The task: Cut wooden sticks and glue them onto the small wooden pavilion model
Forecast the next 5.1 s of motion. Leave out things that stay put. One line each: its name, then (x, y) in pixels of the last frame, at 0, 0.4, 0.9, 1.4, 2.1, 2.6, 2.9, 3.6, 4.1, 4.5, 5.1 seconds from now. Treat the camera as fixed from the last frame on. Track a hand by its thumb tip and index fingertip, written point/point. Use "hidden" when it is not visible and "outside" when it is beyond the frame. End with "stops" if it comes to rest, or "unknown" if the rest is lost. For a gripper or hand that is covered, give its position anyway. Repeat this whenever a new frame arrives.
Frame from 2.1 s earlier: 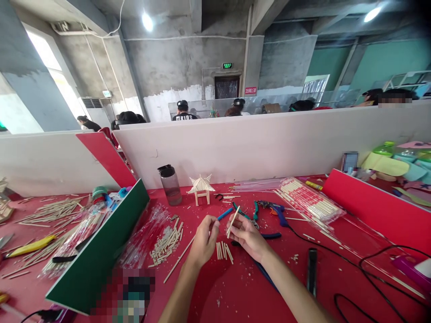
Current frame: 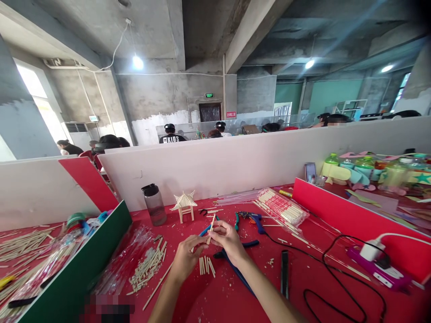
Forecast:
left hand: (206, 244)/(211, 239) (206, 245)/(209, 238) (206, 246)/(210, 240) (207, 246)/(210, 239) (211, 243)/(206, 239) (212, 244)/(207, 242) (212, 244)/(206, 243) (212, 244)/(207, 247) stops
right hand: (210, 232)/(212, 225) (209, 233)/(211, 227) (208, 234)/(210, 229) (210, 234)/(212, 229) (207, 235)/(210, 232) stops

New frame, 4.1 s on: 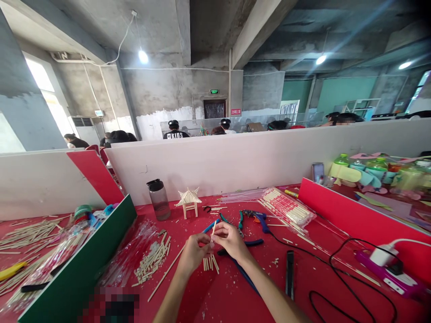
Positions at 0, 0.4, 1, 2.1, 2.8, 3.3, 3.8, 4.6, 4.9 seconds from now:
wooden stick: (213, 232) (214, 232) (213, 232) (206, 231) (196, 229) (197, 229) (198, 229) (206, 231) (207, 232)
light blue pen: (209, 228) (209, 228) (209, 228) (209, 228) hidden hidden hidden (229, 225) (223, 235)
left hand: (217, 242)/(213, 245) (217, 241)/(213, 244) (217, 241)/(214, 245) (211, 240)/(207, 242) (201, 236)/(199, 239) (202, 236)/(199, 239) (203, 237)/(200, 240) (211, 239)/(207, 244) (212, 241)/(209, 245)
right hand: (211, 236)/(214, 232) (211, 236)/(214, 231) (211, 236)/(214, 230) (220, 226)/(221, 223) (203, 229)/(203, 228) (204, 229)/(207, 229) (210, 235)/(210, 217) (221, 225)/(216, 222) (214, 233)/(212, 232)

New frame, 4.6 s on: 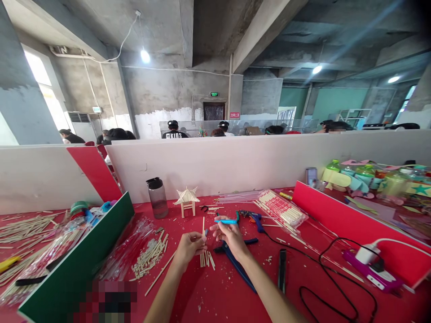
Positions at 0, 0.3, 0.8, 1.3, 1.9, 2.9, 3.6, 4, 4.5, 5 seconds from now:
wooden stick: (203, 229) (205, 229) (204, 230) (204, 230) (205, 230) (205, 229) (193, 226) (195, 227) (201, 228) (202, 228)
light blue pen: (227, 222) (221, 231) (220, 232) (219, 233) (218, 233) (219, 233) (206, 233) (210, 228) (219, 233) (217, 236)
left hand: (208, 236)/(205, 241) (210, 238)/(206, 242) (211, 239)/(207, 242) (211, 239)/(207, 242) (210, 238)/(206, 242) (210, 238)/(206, 242) (198, 232)/(195, 237) (200, 233)/(197, 237) (206, 235)/(203, 238) (207, 235)/(204, 237)
right hand: (219, 223)/(214, 220) (211, 230)/(210, 229) (211, 232)/(211, 233) (210, 232)/(211, 233) (209, 232)/(209, 233) (211, 231)/(209, 231) (206, 236)/(199, 231) (202, 231)/(201, 229) (208, 233)/(208, 229) (207, 235)/(207, 230)

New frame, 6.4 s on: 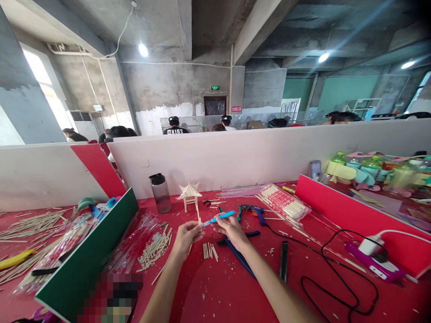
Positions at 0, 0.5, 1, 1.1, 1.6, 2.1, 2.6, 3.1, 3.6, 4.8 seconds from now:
light blue pen: (220, 218) (219, 217) (218, 210) (214, 211) (201, 223) stops
dark blue cutting pliers: (236, 250) (236, 250) (236, 250) (236, 250) (236, 250) (235, 241) (225, 234) (220, 234) (220, 235) (215, 231)
left hand: (204, 225)/(203, 227) (206, 225)/(204, 225) (205, 223)/(203, 226) (204, 226)/(202, 229) (203, 232)/(199, 235) (203, 231)/(199, 235) (205, 234)/(202, 237) (207, 236)/(205, 240) stops
right hand: (216, 217)/(216, 218) (215, 219)/(214, 219) (213, 211)/(214, 209) (209, 212)/(212, 211) (217, 226)/(217, 217) (232, 246)/(234, 232) (221, 232)/(222, 237) (217, 233)/(219, 239) (218, 235)/(217, 238) (214, 229)/(220, 233)

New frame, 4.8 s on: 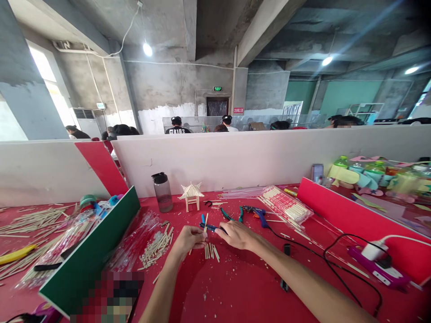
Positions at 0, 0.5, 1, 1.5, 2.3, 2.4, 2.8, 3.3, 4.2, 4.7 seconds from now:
wooden stick: (205, 224) (206, 226) (208, 235) (208, 238) (203, 229) (203, 229) (203, 229) (207, 228) (210, 230) (211, 231)
dark blue cutting pliers: (218, 231) (219, 232) (218, 236) (218, 237) (238, 249) stops
left hand: (212, 237)/(207, 238) (212, 237)/(207, 239) (213, 240)/(208, 244) (213, 240)/(209, 245) (207, 231)/(203, 235) (207, 230)/(204, 235) (207, 229)/(204, 233) (212, 231)/(208, 229) (215, 235)/(208, 228) (217, 235)/(210, 229)
right hand: (217, 230)/(222, 234) (217, 230)/(225, 237) (218, 233)/(227, 245) (219, 235)/(228, 247) (230, 233)/(229, 229) (231, 226)/(226, 226) (226, 221)/(223, 223) (209, 226)/(209, 227) (209, 227)/(208, 230) (210, 226)/(209, 231)

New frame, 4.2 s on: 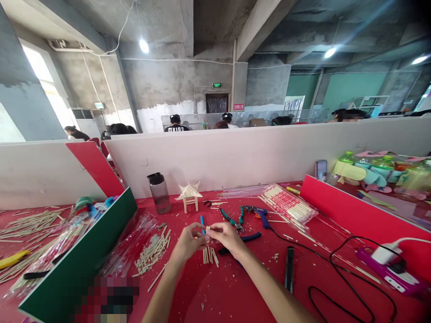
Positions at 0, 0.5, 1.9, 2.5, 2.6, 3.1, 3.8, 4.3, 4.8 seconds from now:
wooden stick: (207, 233) (209, 234) (217, 223) (212, 230) (212, 231) (209, 235) stops
short wooden stick: (205, 236) (206, 236) (196, 238) (196, 238) (196, 238) hidden hidden hidden hidden
short wooden stick: (188, 254) (188, 254) (188, 254) (196, 244) (198, 243) (205, 234) (209, 234) stops
right hand: (206, 230)/(206, 233) (207, 230)/(206, 234) (217, 221)/(217, 216) (211, 229)/(211, 224) (211, 230)/(210, 226) (209, 233)/(208, 229) (211, 231)/(212, 227) stops

